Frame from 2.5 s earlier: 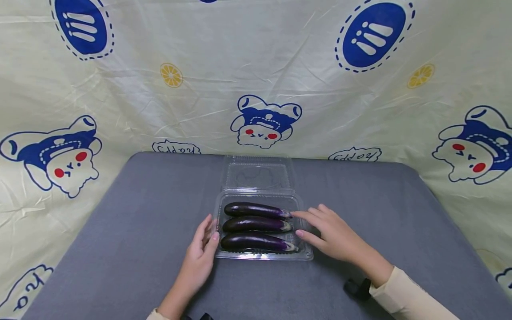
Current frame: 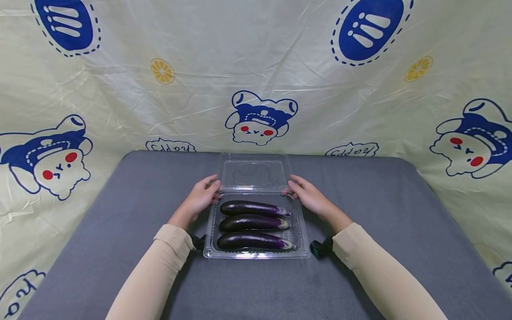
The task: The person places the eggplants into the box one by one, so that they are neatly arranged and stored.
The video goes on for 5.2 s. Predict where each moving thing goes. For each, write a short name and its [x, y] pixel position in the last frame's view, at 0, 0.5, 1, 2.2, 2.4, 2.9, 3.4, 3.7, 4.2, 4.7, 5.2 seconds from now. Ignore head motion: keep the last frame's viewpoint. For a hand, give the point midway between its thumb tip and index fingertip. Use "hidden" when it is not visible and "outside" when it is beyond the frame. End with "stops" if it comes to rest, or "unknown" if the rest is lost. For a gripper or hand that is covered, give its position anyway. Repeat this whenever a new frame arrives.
clear plastic clamshell box: [255, 196] [254, 193] [255, 192] [256, 191] [256, 191] [256, 194] [256, 197] [256, 200] [257, 209] [258, 215] [257, 219]
left hand: [228, 177] [228, 175] [228, 173] [225, 162] [224, 158] [222, 149] [215, 156] [212, 165] [217, 182] [223, 184] [224, 189]
right hand: [298, 177] [298, 174] [299, 173] [305, 160] [307, 156] [313, 150] [321, 158] [323, 166] [320, 176] [308, 188] [305, 189]

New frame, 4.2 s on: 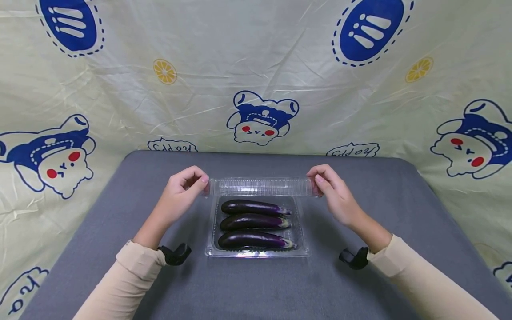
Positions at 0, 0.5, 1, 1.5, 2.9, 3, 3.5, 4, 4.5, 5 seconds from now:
clear plastic clamshell box: [258, 208] [259, 214] [258, 218] stops
left hand: [218, 182] [225, 183] [225, 188] [226, 192] [224, 199] [225, 200] [224, 208] [223, 217] [220, 227] [221, 228]
right hand: [320, 176] [309, 187] [306, 189] [304, 192] [306, 198] [307, 200] [307, 206] [310, 217] [311, 225] [310, 225]

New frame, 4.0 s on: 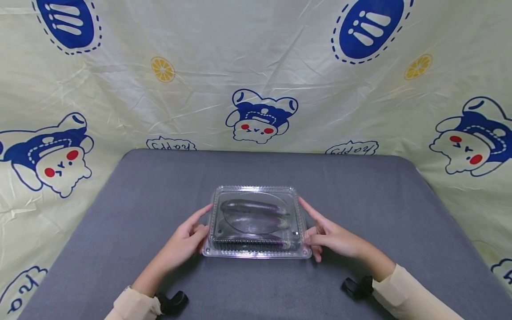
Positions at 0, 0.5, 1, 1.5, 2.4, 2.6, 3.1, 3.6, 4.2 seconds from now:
left hand: [222, 215] [220, 225] [221, 226] [222, 226] [222, 226] [222, 226] [222, 226] [221, 226] [217, 222]

